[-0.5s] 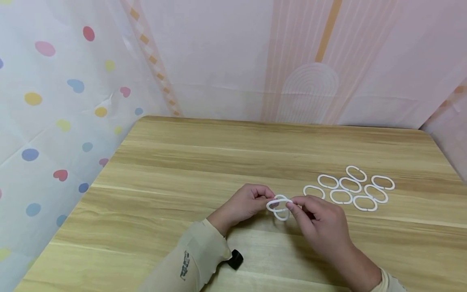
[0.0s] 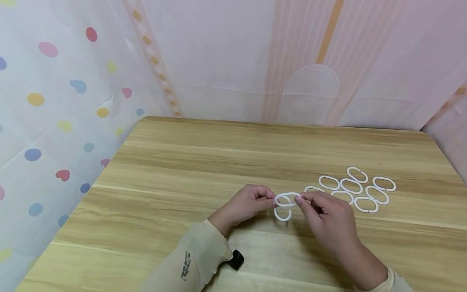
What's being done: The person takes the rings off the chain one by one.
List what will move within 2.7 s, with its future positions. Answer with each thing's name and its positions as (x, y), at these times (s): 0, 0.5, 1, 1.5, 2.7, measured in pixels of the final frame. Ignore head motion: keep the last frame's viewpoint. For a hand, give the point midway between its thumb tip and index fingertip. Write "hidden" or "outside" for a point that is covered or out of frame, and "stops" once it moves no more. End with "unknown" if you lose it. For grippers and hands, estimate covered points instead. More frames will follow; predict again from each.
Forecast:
white plastic C-ring: (289, 200) (297, 192) (305, 190) (316, 184) hidden
right hand: (285, 199) (294, 192) (302, 191) (313, 186) unknown

